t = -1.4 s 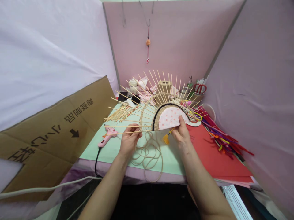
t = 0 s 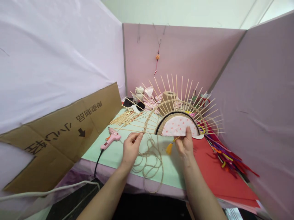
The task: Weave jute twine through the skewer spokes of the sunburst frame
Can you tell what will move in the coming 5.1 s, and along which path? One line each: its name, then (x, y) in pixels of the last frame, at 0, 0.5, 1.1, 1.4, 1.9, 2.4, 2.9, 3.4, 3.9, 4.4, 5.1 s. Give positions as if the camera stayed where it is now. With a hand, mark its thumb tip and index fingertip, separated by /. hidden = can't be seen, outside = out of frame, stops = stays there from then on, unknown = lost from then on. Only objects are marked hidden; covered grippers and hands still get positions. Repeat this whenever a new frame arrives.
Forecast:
left hand: (143, 134)/(144, 135) (142, 133)/(142, 135) (142, 135)/(147, 136) (138, 139)/(142, 140) (141, 130)/(139, 128) (144, 130)/(140, 130) (141, 130)/(141, 128) (141, 132)/(140, 129) (135, 138)/(129, 133) (138, 147)/(139, 142) (121, 130)/(122, 127)

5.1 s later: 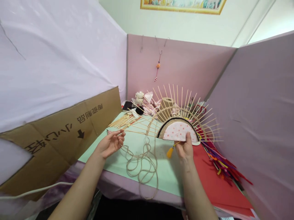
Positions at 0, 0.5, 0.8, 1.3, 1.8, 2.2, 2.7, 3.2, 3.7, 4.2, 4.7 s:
sunburst skewer frame: (177, 122) (176, 122) (176, 122) (178, 123) (185, 122) (184, 123) (183, 122) (180, 111) (182, 113) (183, 114) (178, 115)
loose jute twine: (143, 166) (142, 165) (142, 165) (141, 165) (141, 163) (141, 161) (144, 160) (156, 168) (155, 171) (145, 165) (140, 162)
left hand: (121, 133)/(122, 130) (117, 130)/(120, 128) (117, 130)/(120, 127) (123, 134)/(123, 132) (130, 140)/(126, 137) (137, 133)/(131, 132) (169, 144)/(171, 145) (188, 213)/(188, 180) (154, 143)/(148, 137) (130, 124)/(128, 126) (124, 126)/(121, 127)
right hand: (187, 132)/(185, 129) (186, 132)/(184, 129) (185, 131)/(184, 129) (188, 131)/(186, 127) (192, 131)/(192, 128) (192, 132)/(192, 129) (192, 132)/(190, 129) (192, 121)/(188, 118) (193, 123)/(190, 121) (193, 124)/(191, 121) (189, 124)/(186, 121)

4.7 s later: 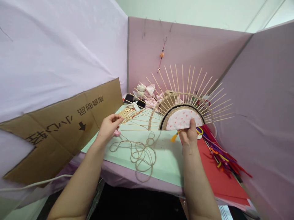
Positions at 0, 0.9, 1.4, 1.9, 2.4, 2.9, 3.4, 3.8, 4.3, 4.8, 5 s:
sunburst skewer frame: (181, 109) (181, 109) (179, 110) (178, 110) (178, 110) (178, 111) (176, 111) (178, 111) stops
left hand: (125, 118)/(122, 120) (125, 119)/(122, 120) (133, 120)/(129, 122) (138, 119)/(134, 116) (131, 123)/(133, 128) (136, 138)/(140, 135) (126, 122)/(127, 119) (129, 125)/(124, 122) (125, 128)/(122, 124) (127, 125)/(123, 122) (143, 126)/(144, 124)
right hand: (192, 118)/(190, 115) (192, 118)/(189, 115) (190, 118)/(187, 115) (189, 119)/(188, 116) (189, 119)/(187, 116) (188, 119)/(186, 117) stops

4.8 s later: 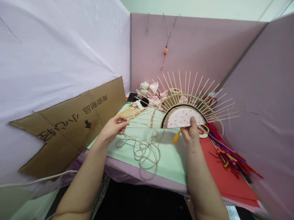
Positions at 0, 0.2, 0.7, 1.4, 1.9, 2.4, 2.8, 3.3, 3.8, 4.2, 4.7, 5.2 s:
sunburst skewer frame: (183, 109) (183, 108) (184, 108) (181, 107) (182, 107) (183, 107) (182, 108) (187, 112) (212, 128) (217, 129) stops
loose jute twine: (146, 151) (147, 151) (149, 151) (152, 154) (154, 153) (153, 155) (149, 151) stops
pink hot glue gun: (118, 130) (118, 130) (118, 130) (118, 130) (118, 130) (118, 130) (115, 131) (115, 127) (177, 135) (185, 146) stops
left hand: (130, 123)/(127, 120) (146, 124)/(147, 122) (182, 166)/(182, 147) (153, 131)/(150, 127) (156, 122)/(153, 121) (155, 127)/(152, 122) (121, 132)/(119, 128) (114, 131)/(111, 129) (167, 143)/(173, 146) (179, 157)/(183, 163) (185, 159)/(189, 168) (184, 159)/(186, 167)
right hand: (191, 116)/(190, 114) (191, 117)/(189, 113) (194, 117)/(192, 114) (193, 117)/(190, 113) (193, 116)/(190, 114) (193, 116)/(190, 114) (193, 117)/(190, 113) (194, 116)/(188, 111) (198, 123)/(201, 116) (198, 123)/(201, 118) (200, 126)/(200, 117) (199, 124)/(204, 121)

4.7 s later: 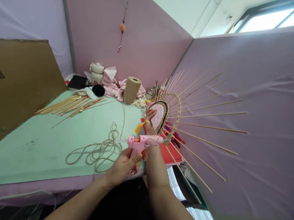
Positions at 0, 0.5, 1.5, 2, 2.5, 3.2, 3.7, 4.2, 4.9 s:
sunburst skewer frame: (165, 118) (166, 118) (165, 118) (161, 116) (141, 106) (128, 92) (125, 89) (122, 90) (124, 91)
loose jute twine: (99, 152) (99, 152) (99, 152) (99, 152) (99, 152) (99, 152) (99, 152) (99, 152) (100, 161)
pink hot glue gun: (143, 143) (142, 143) (138, 145) (58, 132) (30, 135) (22, 144) stops
left hand: (142, 152)/(145, 158) (140, 152)/(143, 158) (139, 154)/(138, 162) (59, 141)/(55, 139) (65, 149)/(55, 140) (106, 108)/(99, 103) (107, 95)/(110, 88) (108, 99)/(111, 92) (113, 105)/(117, 101)
right hand: (154, 116)/(155, 108) (154, 115)/(157, 112) (158, 120)/(160, 111) (153, 115)/(154, 109) (145, 107)/(140, 105) (139, 104)/(136, 100) (135, 102)/(127, 103) (112, 101)/(112, 98) (111, 101)/(111, 104)

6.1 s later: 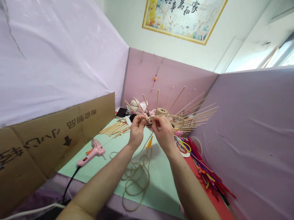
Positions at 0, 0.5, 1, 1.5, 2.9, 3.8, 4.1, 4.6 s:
sunburst skewer frame: (161, 119) (160, 118) (159, 119) (159, 120) (157, 123) (156, 125) (154, 125) (155, 127)
loose jute twine: (137, 177) (137, 176) (137, 177) (137, 176) (137, 175) (140, 169) (141, 154) (133, 156)
left hand: (145, 119)/(145, 119) (147, 122)/(144, 117) (145, 121)/(144, 119) (147, 121)/(146, 119) (146, 123)/(148, 120) (144, 123)/(144, 119) (146, 124)/(146, 124) (147, 125)/(148, 124)
right hand: (154, 121)/(152, 122) (155, 121)/(153, 121) (153, 122)/(151, 122) (153, 122)/(152, 122) (161, 136)/(162, 137) (161, 116)/(161, 118) (152, 111)/(149, 113) (159, 110)/(154, 112)

